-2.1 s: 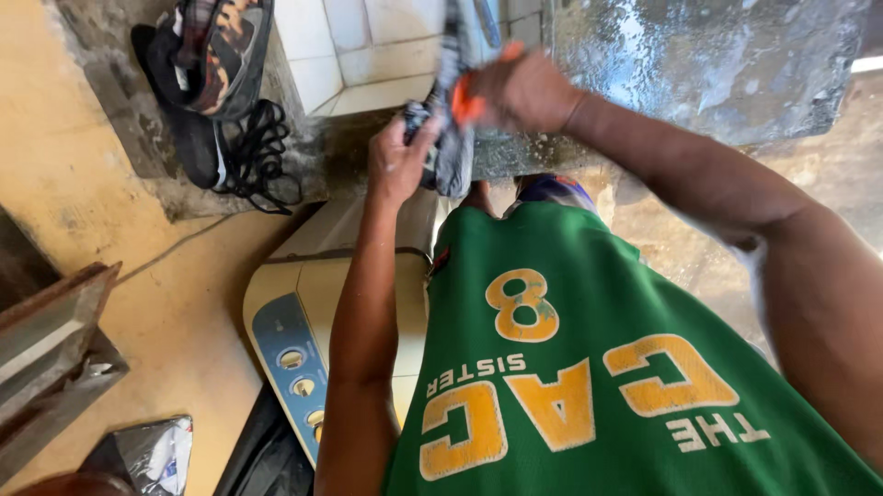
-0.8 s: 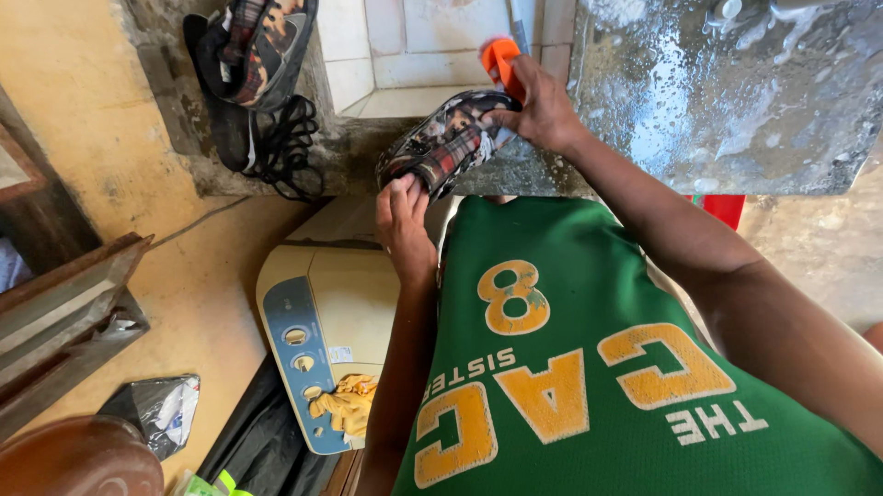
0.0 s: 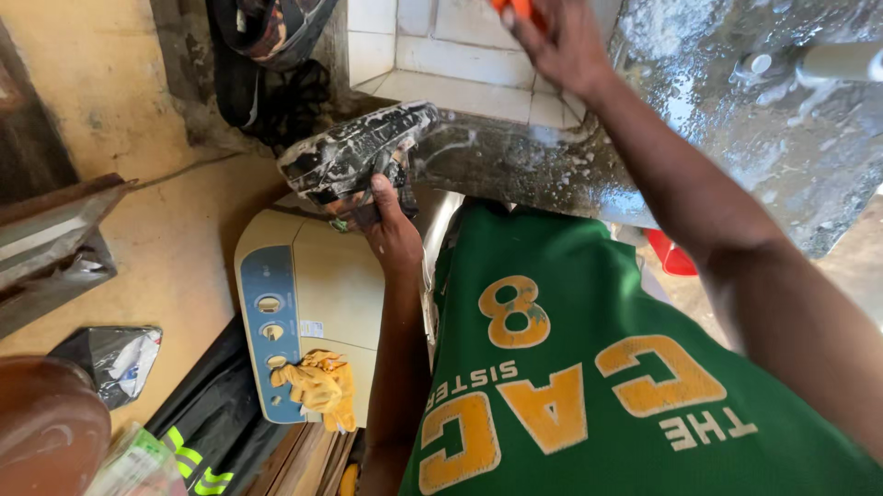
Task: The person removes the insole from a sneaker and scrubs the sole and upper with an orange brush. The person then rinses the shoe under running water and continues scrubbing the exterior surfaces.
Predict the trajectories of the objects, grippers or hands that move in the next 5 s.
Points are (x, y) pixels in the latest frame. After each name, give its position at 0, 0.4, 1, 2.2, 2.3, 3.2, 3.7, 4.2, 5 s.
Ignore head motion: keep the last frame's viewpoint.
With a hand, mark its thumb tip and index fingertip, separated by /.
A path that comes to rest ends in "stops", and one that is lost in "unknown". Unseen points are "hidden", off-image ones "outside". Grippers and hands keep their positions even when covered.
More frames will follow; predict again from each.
camouflage sneaker: (356, 157) (380, 139) (370, 118) (414, 145) (417, 142) (401, 146) (400, 152) (405, 148) (413, 156)
orange scrub brush: hidden hidden outside (497, 108) (477, 145) (413, 107) (514, 83) (628, 56) (433, 53)
left hand: (374, 177)/(379, 174) (360, 171)/(367, 169) (349, 140)/(369, 145) (388, 105)/(380, 100) (401, 92)/(399, 87) (370, 84)/(381, 117) (381, 93)/(383, 126) (388, 80)/(401, 100) (403, 75)/(409, 89)

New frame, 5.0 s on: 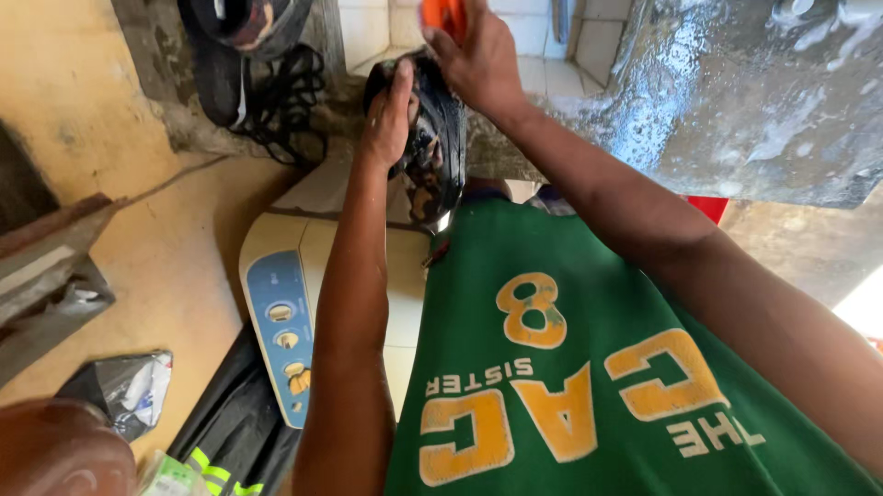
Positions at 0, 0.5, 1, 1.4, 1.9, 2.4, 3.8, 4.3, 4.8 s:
camouflage sneaker: (428, 138) (433, 130) (435, 134) (436, 149) (436, 116) (430, 119) (447, 142) (443, 133) (434, 155)
orange scrub brush: (441, 17) (538, 17) (647, 17) (481, 26) (506, 17) hidden (556, 93) (542, 103) (440, 127)
left hand: (413, 45)/(415, 62) (423, 51)/(427, 86) (448, 66)/(446, 93) (468, 83)/(448, 112) (488, 114)/(470, 100) (504, 135)/(472, 129) (514, 156)/(518, 138) (512, 152)/(514, 133) (520, 171)/(521, 149)

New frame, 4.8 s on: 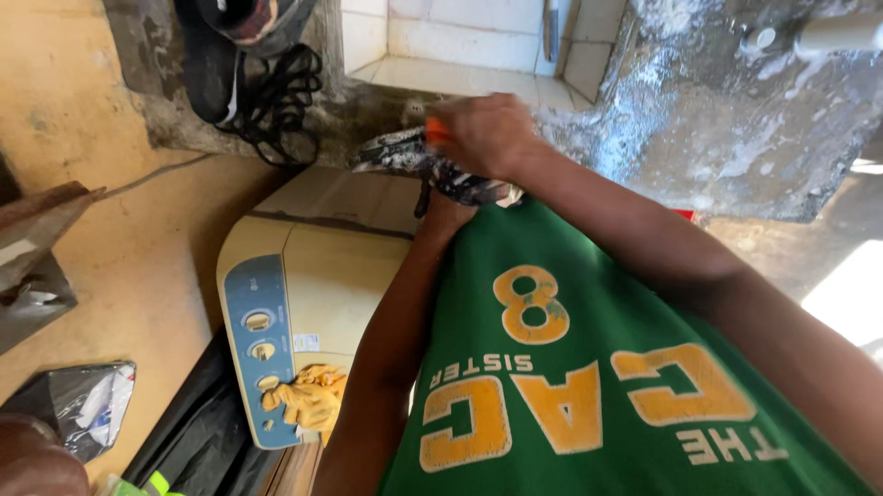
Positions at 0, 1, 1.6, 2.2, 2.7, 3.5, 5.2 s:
camouflage sneaker: (430, 160) (426, 140) (435, 136) (415, 128) (401, 155) (412, 154) (395, 156)
orange scrub brush: (437, 132) (440, 120) (501, 82) (445, 58) (450, 144) (487, 146) hidden
left hand: (514, 179)/(515, 158) (514, 161)/(513, 132) (500, 158)/(500, 136) (475, 159)/(468, 143) (468, 184)/(446, 154) (472, 176)/(455, 155) (388, 152)/(403, 165)
right hand: (448, 147)/(464, 120) (439, 134)/(458, 112) (479, 91)/(510, 87) (421, 55)/(434, 48) (432, 155)/(453, 138) (461, 155)/(480, 142) outside

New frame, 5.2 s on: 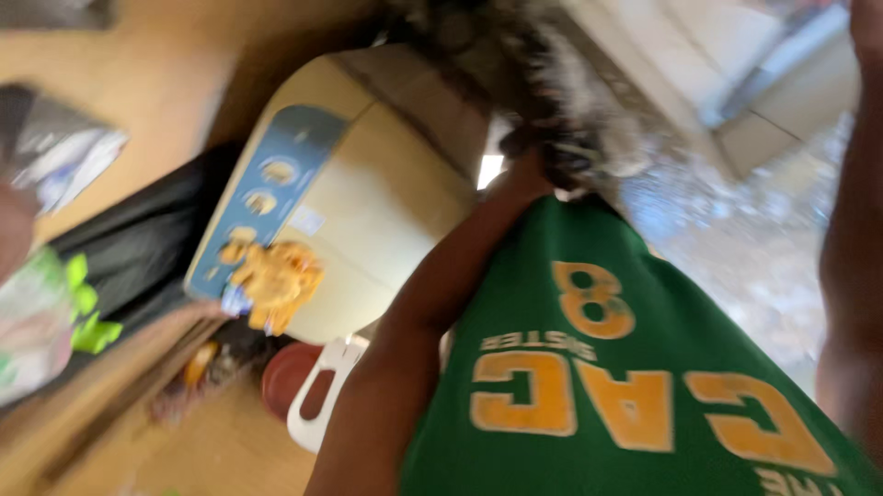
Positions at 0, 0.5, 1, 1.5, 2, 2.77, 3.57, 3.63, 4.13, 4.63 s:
camouflage sneaker: (568, 110) (569, 103) (567, 105) (558, 108) (566, 104) (555, 96) (583, 73) (583, 75) (544, 80) (546, 86)
orange scrub brush: hidden (631, 92) (665, 116) (629, 154) (619, 92) (581, 92) outside (705, 11) (597, 90) outside
left hand: (563, 100)/(570, 124) (569, 114)/(581, 126) (584, 126)/(588, 127) (587, 132)/(590, 123) (598, 133)/(601, 113) (606, 136)/(612, 102) (594, 125)/(608, 74) (572, 114)/(589, 63) (532, 97)/(536, 86) (570, 130)/(562, 104)
right hand: (745, 10)/(772, 30) (629, 108)/(633, 109) (630, 129)/(648, 131) (640, 166)/(641, 158) (596, 92)/(603, 88) (565, 104)/(593, 87) outside (661, 17)/outside (568, 118)/(597, 121) outside

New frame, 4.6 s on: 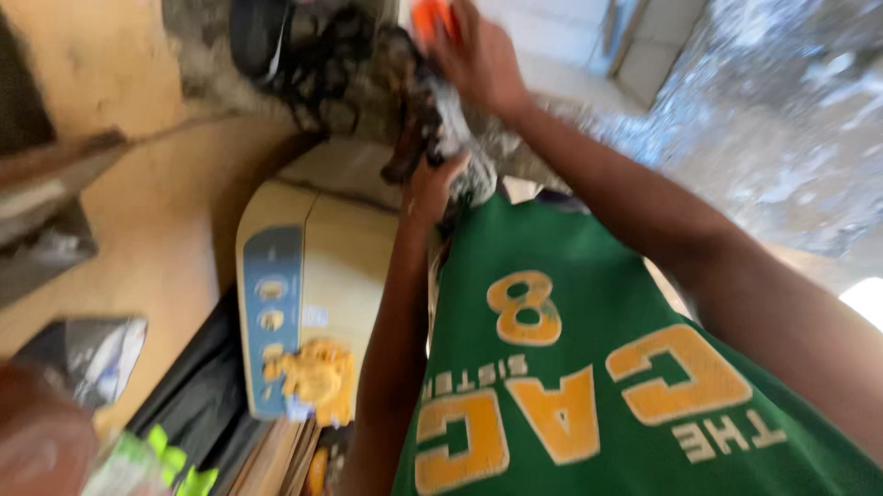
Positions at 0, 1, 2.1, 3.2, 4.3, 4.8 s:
camouflage sneaker: (433, 121) (434, 115) (467, 92) (467, 93) (466, 96) (476, 112)
orange scrub brush: (432, 22) (475, 101) (548, 33) (556, 34) (574, 17) (553, 32)
left hand: (468, 146)/(460, 125) (457, 154)/(459, 145) (497, 144)/(472, 144) (508, 146)/(469, 113) (500, 155)/(463, 150) (469, 121)/(491, 100)
right hand: (408, 28)/(434, 18) (456, 79)/(457, 71) outside/(540, 20) outside outside/(555, 8) (526, 48)/(539, 32)

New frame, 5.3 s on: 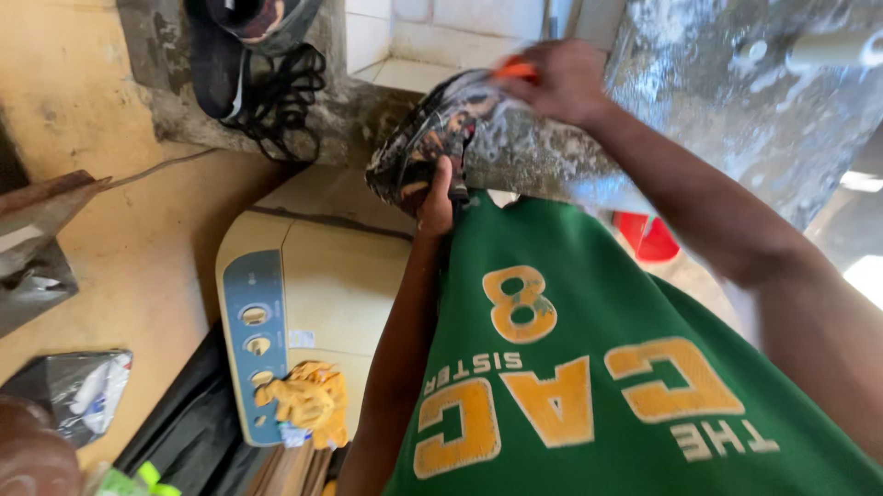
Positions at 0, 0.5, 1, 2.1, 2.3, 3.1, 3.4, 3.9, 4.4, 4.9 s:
camouflage sneaker: (430, 141) (437, 147) (431, 127) (432, 102) (429, 101) (396, 83) (394, 78) (413, 73) (420, 82) (423, 90)
orange scrub brush: (516, 73) (548, 55) (524, 46) (520, 55) (531, 17) (460, 73) (468, 47) outside (511, 7) (516, 23)
left hand: (440, 149)/(442, 127) (461, 160)/(451, 139) (433, 126)/(439, 111) (385, 39)/(420, 70) (377, 23)/(431, 69) (392, 1)/(410, 33) (407, 1)/(424, 42) (424, 3)/(437, 37) (449, 22)/(451, 47) (453, 22)/(448, 51)
right hand: (468, 97)/(481, 79) (500, 69)/(511, 62) (525, 26)/(523, 53) outside/(509, 42) outside/(519, 20) (476, 63)/(487, 48) (461, 67)/(474, 40) outside/(482, 2) outside/(501, 8) (490, 15)/(491, 24)

